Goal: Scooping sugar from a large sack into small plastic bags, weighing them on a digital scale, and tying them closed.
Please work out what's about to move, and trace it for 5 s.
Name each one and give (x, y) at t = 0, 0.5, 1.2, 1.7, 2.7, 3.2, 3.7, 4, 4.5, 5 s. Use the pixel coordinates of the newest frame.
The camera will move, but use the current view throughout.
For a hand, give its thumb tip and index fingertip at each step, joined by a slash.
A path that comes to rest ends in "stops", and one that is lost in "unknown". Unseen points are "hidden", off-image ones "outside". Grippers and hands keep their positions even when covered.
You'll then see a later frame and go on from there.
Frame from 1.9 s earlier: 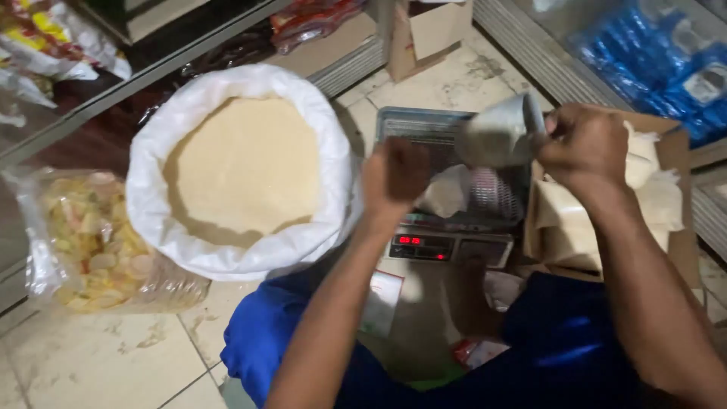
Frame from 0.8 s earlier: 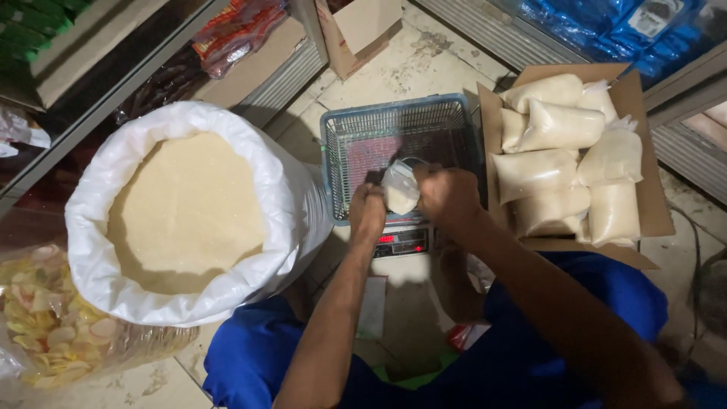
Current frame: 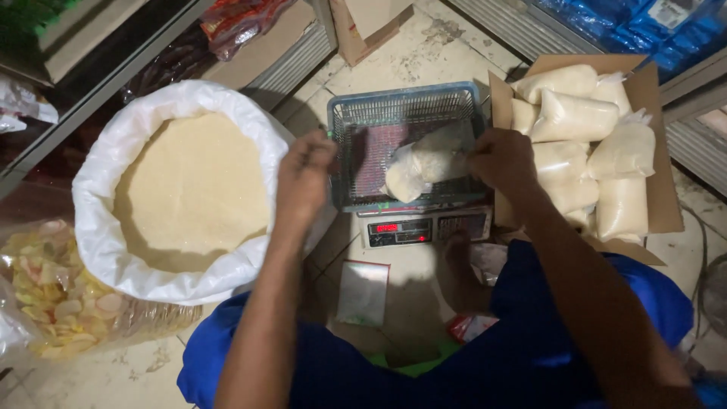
translucent plastic scoop cup: (445, 153) (456, 153) (271, 137) (366, 101) (410, 165) (443, 154) (453, 155) (459, 152) (347, 131) (317, 126)
left hand: (328, 145)/(329, 137) (230, 152)/(239, 137) (90, 169)/(117, 139) (102, 164)/(129, 136) (386, 172)/(378, 167) (355, 159)/(364, 159) (199, 147)/(216, 126) (199, 147)/(216, 125) (94, 162)/(121, 134) (111, 156)/(138, 129)
right hand: (476, 167)/(473, 155) (495, 158)/(496, 165) (324, 135)/(328, 132) (409, 95)/(422, 109) (433, 165)/(436, 161) (476, 162)/(473, 161) (491, 167)/(497, 171) (494, 166)/(498, 161) (394, 140)/(401, 140) (361, 118)/(362, 123)

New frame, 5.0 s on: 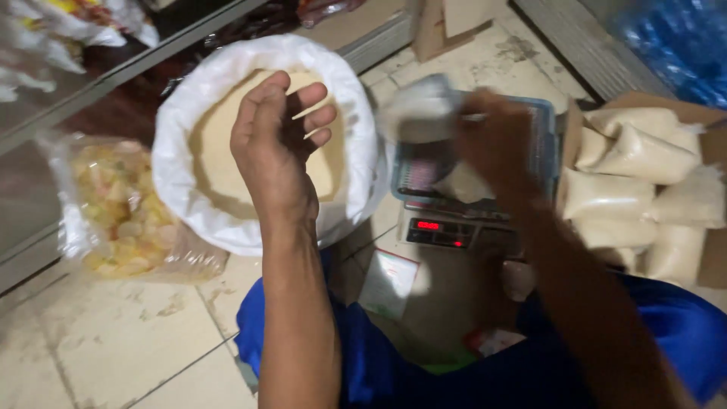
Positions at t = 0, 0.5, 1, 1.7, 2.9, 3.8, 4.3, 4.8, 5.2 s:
translucent plastic scoop cup: (418, 111) (523, 163) (486, 172) (527, 166) (308, 173) (298, 185) stops
small clear bag of sugar: (466, 182) (466, 182) (471, 184) (471, 179) (471, 179) (477, 180) (480, 179) stops
left hand: (270, 95)/(286, 77) (447, 145)/(455, 159) (457, 167)/(459, 176) (343, 103)/(353, 91) (211, 99)/(240, 126) (491, 143)/(465, 132) (486, 164)/(480, 161) (471, 153)/(472, 150) (465, 152)/(471, 151)
right hand: (462, 112)/(463, 117) (558, 164)/(562, 159) (524, 179)/(525, 181) (567, 185)/(577, 187) (315, 178)/(314, 173) (507, 173)/(508, 167) (487, 167)/(489, 165) (503, 168)/(505, 148) (501, 163)/(507, 153)

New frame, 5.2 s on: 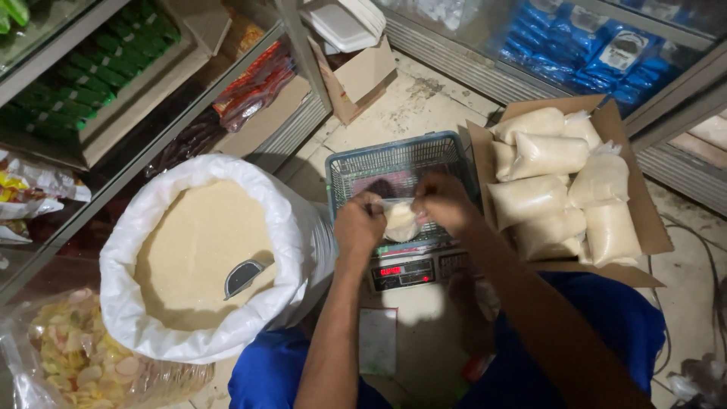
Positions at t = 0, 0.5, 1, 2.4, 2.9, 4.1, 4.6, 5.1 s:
small clear bag of sugar: (400, 220) (396, 228) (338, 219) (248, 277) (258, 285) (222, 301) (254, 289) (265, 286)
left hand: (376, 208)/(381, 204) (390, 215)/(396, 210) (360, 250)/(326, 198) (238, 285)/(245, 286) (224, 283)/(246, 288) (123, 298)/(145, 282) (245, 268)/(253, 275) (264, 267)/(265, 256)
right hand: (413, 206)/(416, 195) (399, 239)/(391, 220) (323, 203)/(326, 202) (229, 245)/(231, 242) (246, 254)/(225, 218) (248, 313)/(245, 280) (235, 260)/(206, 281) (236, 291)/(195, 262)

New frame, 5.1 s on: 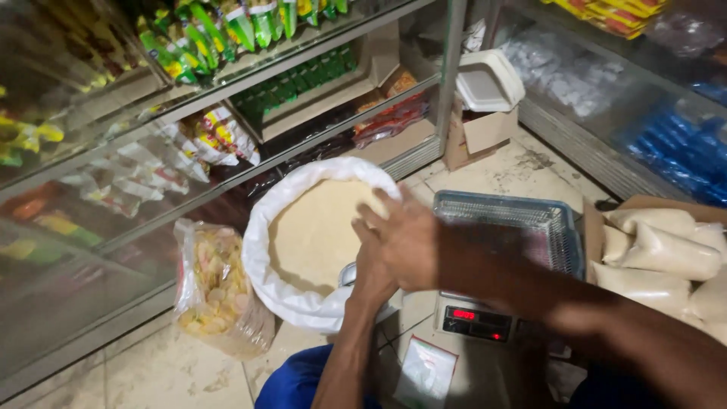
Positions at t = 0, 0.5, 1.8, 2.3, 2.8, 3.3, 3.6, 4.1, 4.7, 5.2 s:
small clear bag of sugar: (401, 261) (408, 262) (403, 289) (397, 269) (393, 248) (395, 247) (393, 254) (399, 261) (405, 260) (398, 266)
left hand: (409, 243)/(407, 237) (405, 244)/(401, 251) (387, 248)/(391, 248) (376, 244)/(386, 238) (380, 249)/(383, 245) (387, 238)/(385, 221) (389, 239)/(372, 221) (389, 233)/(382, 224) (381, 227)/(394, 227) (379, 233)/(387, 238)
right hand: (380, 256)/(360, 223) (407, 244)/(407, 243) (394, 243)/(396, 253) (391, 241)/(382, 232) (393, 250)/(393, 217) (398, 238)/(403, 223) (399, 235)/(406, 222) (400, 238)/(392, 230) (394, 222)/(394, 231) (378, 214)/(374, 217)

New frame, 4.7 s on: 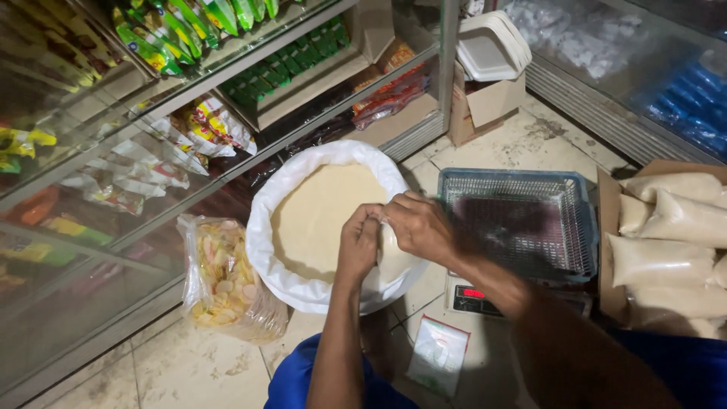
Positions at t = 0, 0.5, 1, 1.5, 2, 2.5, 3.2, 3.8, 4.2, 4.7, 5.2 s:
small clear bag of sugar: (398, 252) (394, 257) (378, 265) (427, 276) (565, 304) (710, 250) (723, 180) outside stops
left hand: (375, 216)/(390, 215) (375, 222)/(384, 227) (356, 218)/(357, 209) (401, 229)/(392, 203) (554, 336)/(539, 299) (719, 299)/(694, 246) (656, 281)/(689, 257) (472, 226)/(485, 201) (375, 218)/(365, 193) (344, 223)/(334, 202) (378, 268)/(380, 257)
right hand: (388, 210)/(389, 220) (372, 203)/(368, 206) (366, 233)/(364, 232) (413, 250)/(411, 223) (552, 295)/(561, 275) (661, 248)/(726, 229) (712, 207)/outside (554, 225)/(549, 215) (444, 338)/(447, 341) (428, 348)/(427, 344) (433, 351)/(429, 344)

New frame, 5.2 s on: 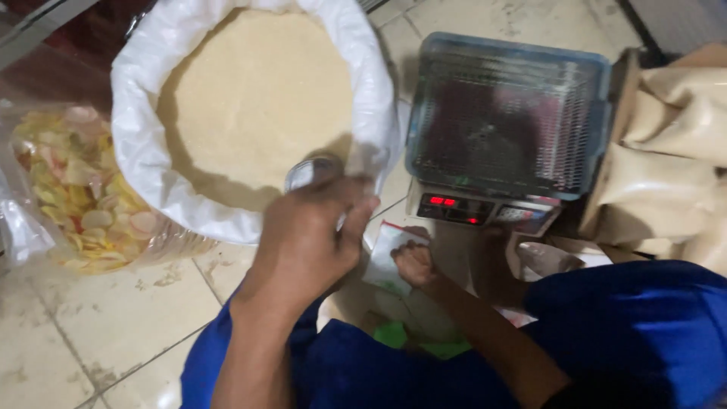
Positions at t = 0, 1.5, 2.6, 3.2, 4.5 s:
cardboard box of filled sugar bags: (665, 159) (665, 159) (665, 159) (685, 173) (726, 185)
left hand: (366, 208)/(370, 189) (379, 228)/(374, 216) (519, 265)/(508, 247) (607, 220)/(589, 223) (629, 231)/(613, 220)
right hand: (402, 256)/(399, 249) (414, 263)/(413, 249) (691, 237)/(692, 241) outside outside

